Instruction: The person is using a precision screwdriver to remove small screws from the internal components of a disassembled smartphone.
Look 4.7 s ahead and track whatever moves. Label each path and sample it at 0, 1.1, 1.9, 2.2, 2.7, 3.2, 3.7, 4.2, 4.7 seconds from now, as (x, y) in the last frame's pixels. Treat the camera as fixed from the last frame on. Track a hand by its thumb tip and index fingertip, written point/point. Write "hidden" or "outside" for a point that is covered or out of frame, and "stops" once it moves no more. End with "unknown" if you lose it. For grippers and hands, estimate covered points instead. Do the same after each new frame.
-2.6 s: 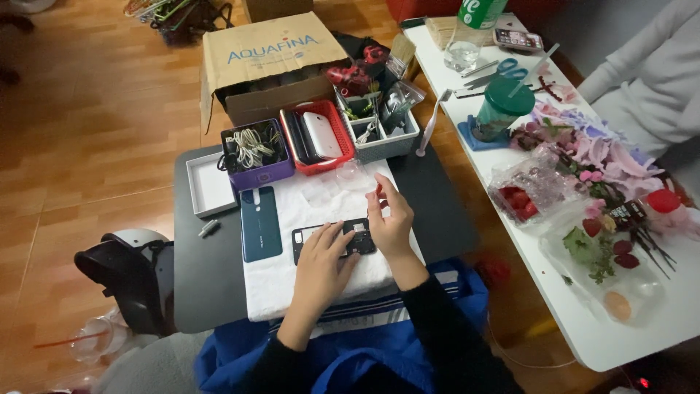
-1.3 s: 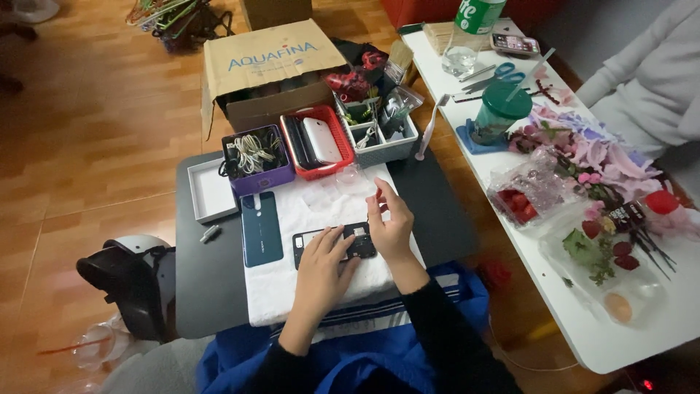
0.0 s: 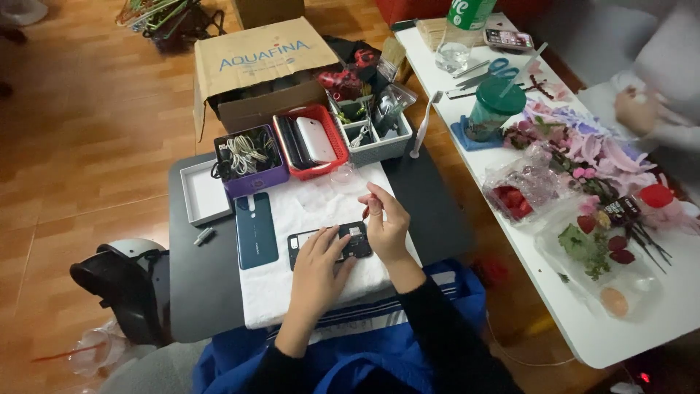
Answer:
right hand: (370, 197)/(367, 185) (376, 197)/(371, 185) (360, 203)/(366, 188) (369, 198)/(370, 186) (356, 203)/(366, 186) (372, 199)/(368, 182) (373, 200)/(366, 184) (355, 204)/(362, 187) (367, 199)/(366, 181)

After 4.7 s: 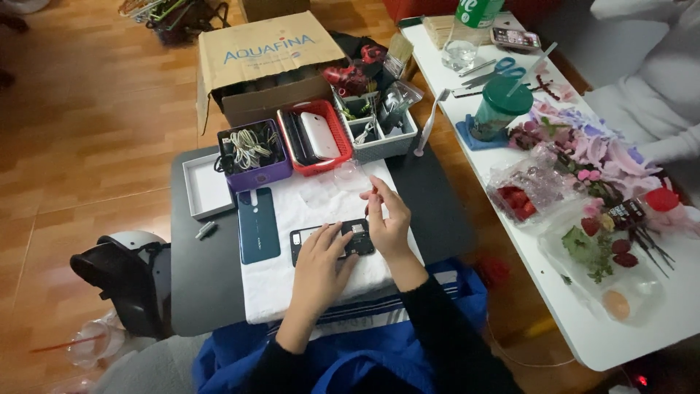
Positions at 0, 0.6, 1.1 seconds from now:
left hand: (355, 257)/(352, 234) (355, 257)/(351, 234) (311, 245)/(307, 225)

